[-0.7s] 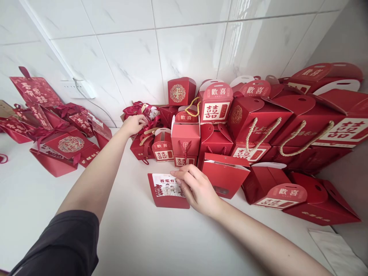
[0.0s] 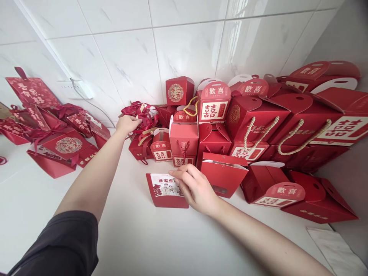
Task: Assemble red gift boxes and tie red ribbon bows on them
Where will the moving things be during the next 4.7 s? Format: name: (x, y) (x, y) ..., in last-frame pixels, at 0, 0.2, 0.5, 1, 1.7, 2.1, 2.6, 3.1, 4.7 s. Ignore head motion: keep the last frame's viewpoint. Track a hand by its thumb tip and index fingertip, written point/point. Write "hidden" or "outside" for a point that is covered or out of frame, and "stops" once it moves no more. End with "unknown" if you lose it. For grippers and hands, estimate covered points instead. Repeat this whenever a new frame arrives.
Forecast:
left hand: (141, 122)/(138, 123) (142, 125)/(140, 124) (136, 116)/(136, 115) (126, 100)/(124, 98) (118, 109)/(118, 108) (141, 124)/(141, 121) (137, 121)/(141, 119) (141, 113)/(137, 107) unknown

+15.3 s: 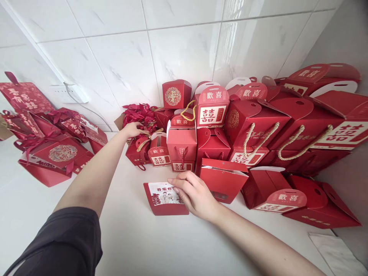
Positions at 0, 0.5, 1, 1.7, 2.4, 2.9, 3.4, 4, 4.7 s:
left hand: (147, 134)/(144, 129) (138, 119)/(136, 115) (141, 126)/(143, 122) (150, 132)/(151, 129) (149, 130)/(143, 125) (135, 120)/(134, 117) (139, 115)/(138, 113) (143, 127)/(145, 125) (154, 134)/(157, 130)

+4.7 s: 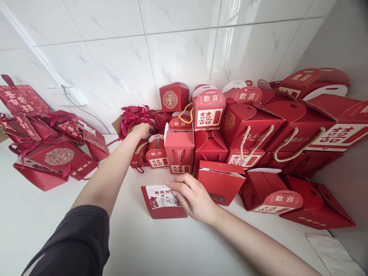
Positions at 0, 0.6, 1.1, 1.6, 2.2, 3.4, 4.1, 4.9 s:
red gift box with white illustrated panel: (164, 202) (165, 201) (165, 202) (166, 206) (167, 215) (166, 210) (165, 212) (168, 212)
dark red strap with flower-shaped end: hidden hidden (125, 92) (134, 127) (153, 206) (143, 213) (141, 215) (143, 220)
left hand: (152, 136)/(155, 133) (147, 119)/(144, 117) (123, 90)/(119, 91) unknown
right hand: (176, 192)/(166, 185) (177, 192)/(166, 184) (176, 193)/(166, 184) (177, 194)/(167, 186) (179, 195)/(169, 192) (175, 209)/(174, 209) (174, 215)/(169, 219) (176, 225)/(172, 223)

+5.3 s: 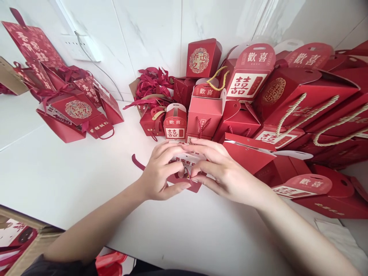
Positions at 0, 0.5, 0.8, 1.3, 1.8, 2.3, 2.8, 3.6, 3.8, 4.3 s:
left hand: (189, 182)/(180, 179) (184, 175)/(186, 171) (183, 174)/(185, 172) (182, 170)/(184, 171) (184, 172)/(187, 166) (184, 172)/(187, 168) (185, 178)/(186, 177) (188, 178)/(182, 175) (187, 175)/(183, 174) (178, 171)/(184, 178)
right hand: (194, 178)/(193, 177) (191, 174)/(189, 175) (190, 177)/(186, 170) (191, 169)/(189, 168) (191, 171)/(188, 171) (192, 171)/(190, 170) (193, 178)/(191, 177) (192, 176)/(190, 169) (187, 182)/(190, 173) (190, 174)/(187, 175)

